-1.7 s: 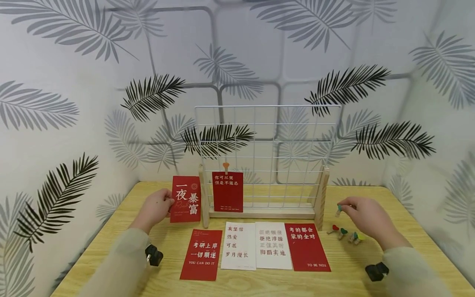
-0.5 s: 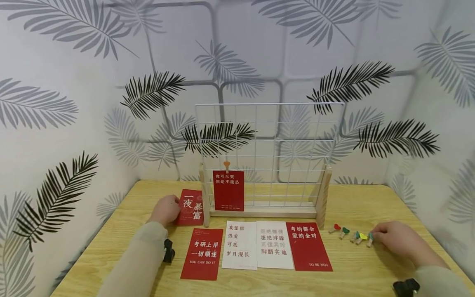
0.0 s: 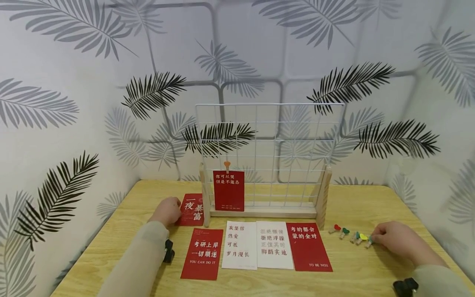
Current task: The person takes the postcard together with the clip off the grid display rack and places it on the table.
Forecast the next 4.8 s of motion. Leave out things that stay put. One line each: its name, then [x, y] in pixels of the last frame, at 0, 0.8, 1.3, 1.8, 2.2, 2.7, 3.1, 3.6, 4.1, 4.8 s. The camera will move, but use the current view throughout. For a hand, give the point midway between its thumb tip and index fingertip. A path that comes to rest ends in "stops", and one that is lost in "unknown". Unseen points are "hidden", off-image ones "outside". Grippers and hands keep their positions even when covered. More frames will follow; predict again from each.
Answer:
left hand: [186, 203] [184, 199] [193, 193] [203, 195] [216, 193] [219, 190] stops
right hand: [361, 231] [353, 222] [339, 213] [304, 202] [288, 194] [263, 184] [252, 177] [240, 172] [230, 166] [228, 164]

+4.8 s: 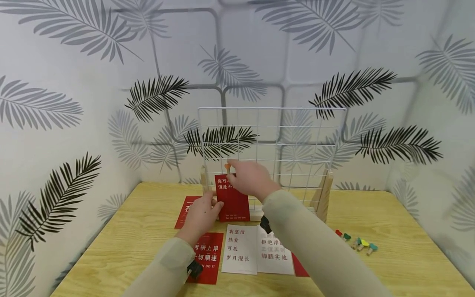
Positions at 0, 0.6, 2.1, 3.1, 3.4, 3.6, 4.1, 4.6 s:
red postcard reading 你可以哭 但是不能怂: [232, 198] [232, 199] [224, 204] [200, 211] [191, 215] [186, 218] [171, 230] [161, 240]
wooden clip with orange heart: [228, 167] [226, 169] [238, 169] [255, 184] [269, 188] [276, 190] [303, 199] [326, 206]
left hand: [223, 194] [223, 195] [215, 198] [192, 208] [185, 210] [180, 213] [166, 222] [158, 230]
right hand: [230, 167] [227, 168] [232, 169] [252, 180] [266, 182] [273, 184] [299, 192] [319, 199]

